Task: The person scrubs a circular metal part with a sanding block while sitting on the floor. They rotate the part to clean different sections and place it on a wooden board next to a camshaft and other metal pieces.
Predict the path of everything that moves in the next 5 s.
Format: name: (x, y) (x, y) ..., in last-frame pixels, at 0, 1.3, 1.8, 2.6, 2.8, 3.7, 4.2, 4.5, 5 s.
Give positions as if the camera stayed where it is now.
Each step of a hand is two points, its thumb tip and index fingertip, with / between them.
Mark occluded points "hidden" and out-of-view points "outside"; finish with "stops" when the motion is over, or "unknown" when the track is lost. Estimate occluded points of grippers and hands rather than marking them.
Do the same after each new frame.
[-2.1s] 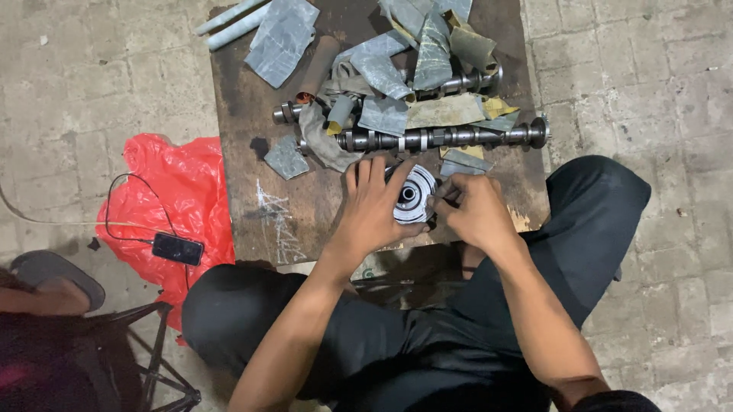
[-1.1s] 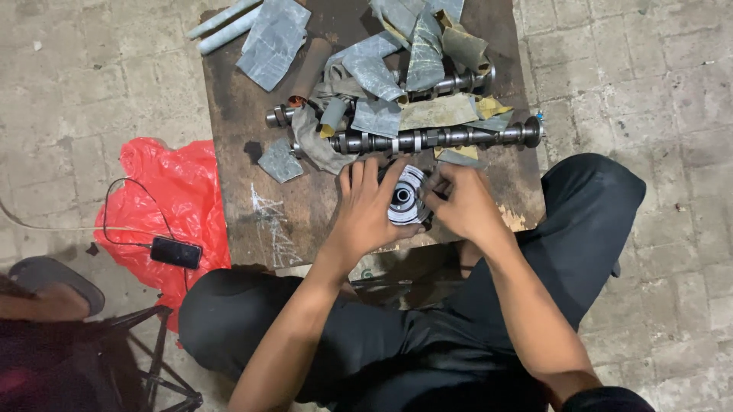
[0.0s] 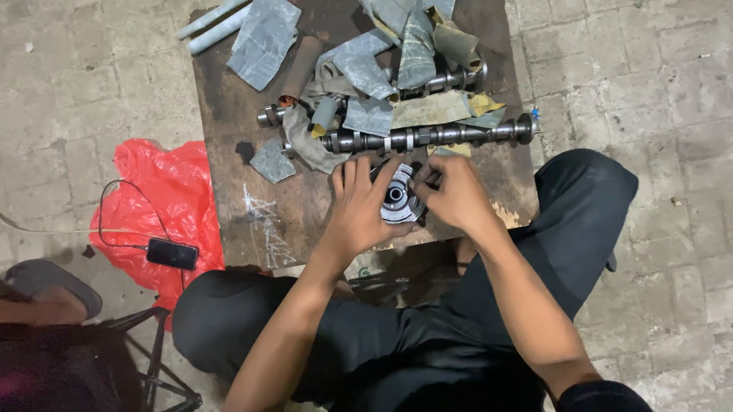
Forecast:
small dark sanding block: (420, 187) (430, 200) (430, 198) (423, 172) (422, 174) (428, 192) (421, 194) (421, 189) (416, 186)
right hand: (420, 189)/(420, 183) (428, 207)/(428, 202) (427, 202)/(429, 200) (413, 191)/(423, 175) (414, 188)/(419, 175) (424, 199)/(425, 191) (418, 205)/(417, 198) (417, 197)/(417, 192) (418, 190)/(416, 185)

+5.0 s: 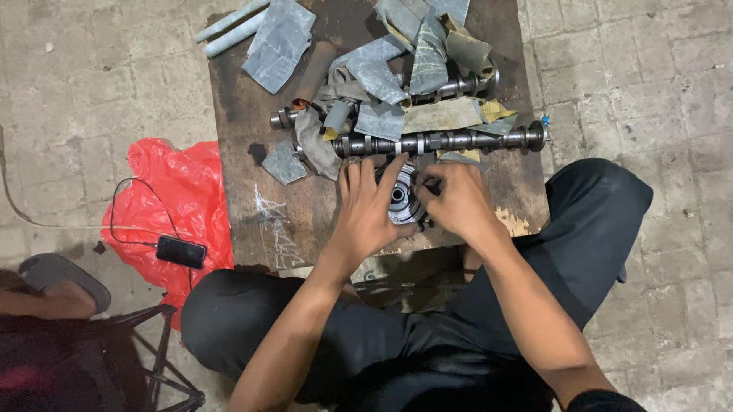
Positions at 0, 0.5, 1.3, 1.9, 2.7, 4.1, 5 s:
left hand: (414, 229)/(403, 153) (406, 231)/(408, 162) (418, 225)/(399, 160) (412, 230)/(396, 174) (410, 226)/(397, 172) (418, 224)/(394, 163) (421, 225)/(392, 164)

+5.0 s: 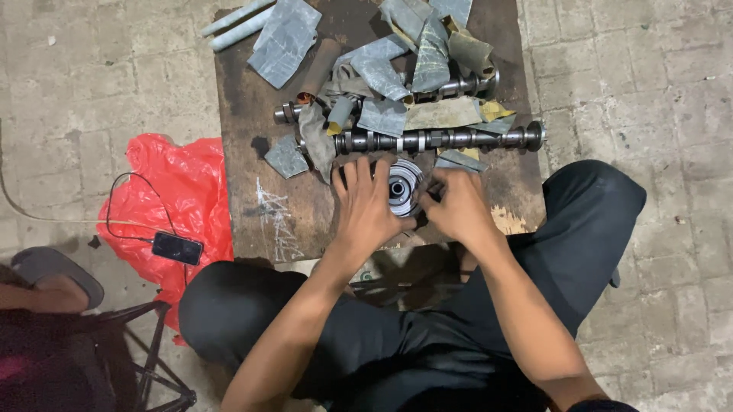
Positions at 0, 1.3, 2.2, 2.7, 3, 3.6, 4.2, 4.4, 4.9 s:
small dark sanding block: (427, 191) (423, 174) (430, 198) (426, 179) (427, 196) (428, 188) (422, 173) (426, 187) (423, 174)
right hand: (424, 198)/(428, 193) (421, 179)/(420, 180) (424, 204)/(422, 200) (421, 187)/(424, 183) (426, 204)/(425, 202) (426, 195)/(427, 193) (420, 180)/(421, 178) (421, 195)/(425, 192) (419, 182)/(417, 180)

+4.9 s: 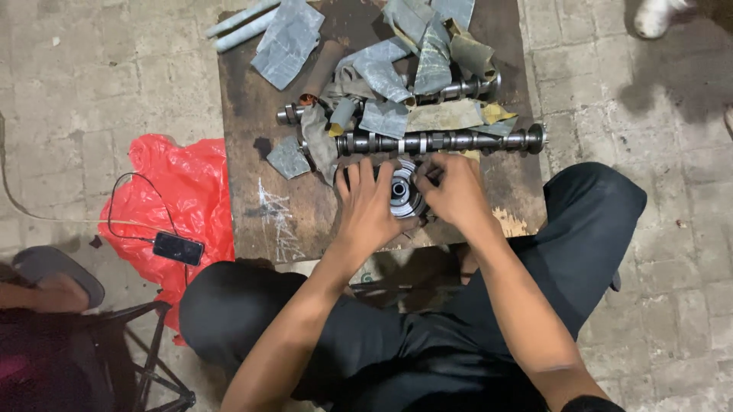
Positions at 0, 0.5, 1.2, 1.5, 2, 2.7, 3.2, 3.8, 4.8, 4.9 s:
right hand: (421, 184)/(420, 182) (423, 179)/(422, 179) (419, 187)/(422, 184) (419, 184)/(423, 182) (421, 188)/(424, 185) (415, 179)/(418, 176) (415, 180)/(418, 175) (434, 187)/(433, 174) (434, 187)/(428, 175) (430, 184)/(425, 179)

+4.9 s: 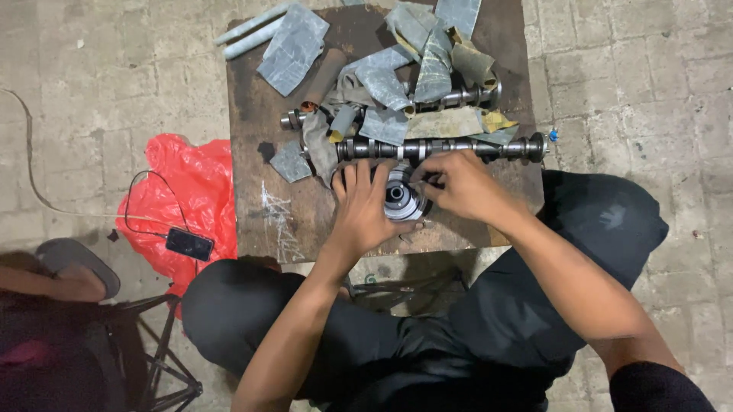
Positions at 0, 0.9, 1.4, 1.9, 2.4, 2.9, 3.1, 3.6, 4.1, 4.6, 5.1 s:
right hand: (426, 188)/(420, 183) (423, 188)/(420, 183) (422, 179)/(419, 174) (422, 185)/(424, 179) (422, 185)/(424, 180) (425, 185)/(424, 181) (424, 185)/(424, 181) (424, 189)/(424, 184) (424, 180)/(423, 172) (422, 200)/(421, 195) (425, 202)/(428, 197)

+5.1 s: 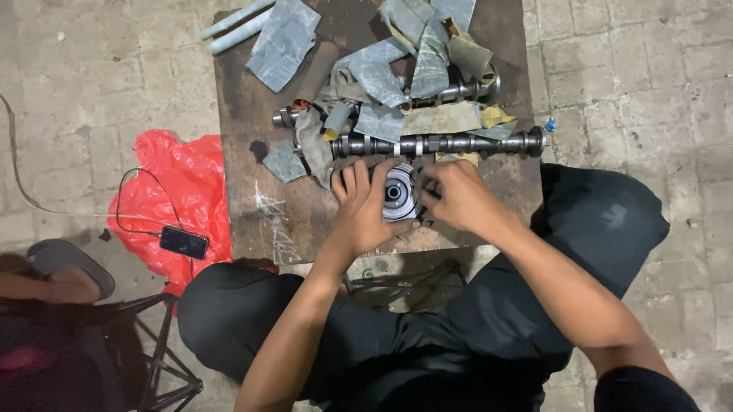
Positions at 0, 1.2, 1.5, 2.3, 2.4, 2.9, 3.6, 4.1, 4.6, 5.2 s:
small dark sanding block: (423, 187) (432, 194) (418, 201) (412, 212) (418, 210) (416, 211) (420, 200) (417, 201) (417, 211) (421, 213)
left hand: (414, 226)/(395, 163) (391, 234)/(401, 176) (389, 241)/(401, 173) (399, 243)/(409, 177) stops
right hand: (423, 198)/(426, 193) (422, 198)/(422, 190) (416, 206)/(420, 204) (406, 217)/(408, 219) (414, 210)/(416, 208) (412, 209)/(413, 209) (417, 205)/(422, 204) (417, 203)/(417, 202) (416, 217)/(417, 211) (415, 212)/(420, 209)

